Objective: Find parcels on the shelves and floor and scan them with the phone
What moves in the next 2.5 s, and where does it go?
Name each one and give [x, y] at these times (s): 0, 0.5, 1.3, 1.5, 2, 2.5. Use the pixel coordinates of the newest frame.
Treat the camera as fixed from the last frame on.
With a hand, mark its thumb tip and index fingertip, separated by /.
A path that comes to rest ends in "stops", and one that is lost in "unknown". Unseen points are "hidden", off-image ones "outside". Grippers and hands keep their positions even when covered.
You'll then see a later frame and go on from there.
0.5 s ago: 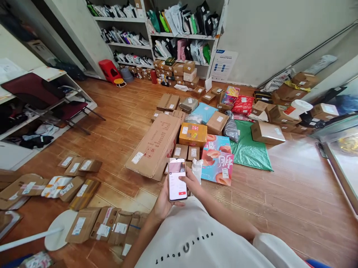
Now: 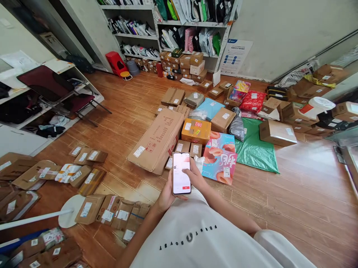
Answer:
smartphone: [181, 173] [183, 173] [175, 173] [175, 173] [172, 172] [172, 173]
left hand: [173, 174]/[174, 166] [173, 174]/[174, 165] [170, 176]/[167, 166] [168, 175]/[166, 166] [168, 175]/[164, 166] [165, 177]/[164, 166]
right hand: [184, 170]/[183, 158] [184, 172]/[184, 160] [182, 179]/[176, 171] [182, 179]/[175, 169] [177, 188]/[172, 169] [178, 181]/[172, 167]

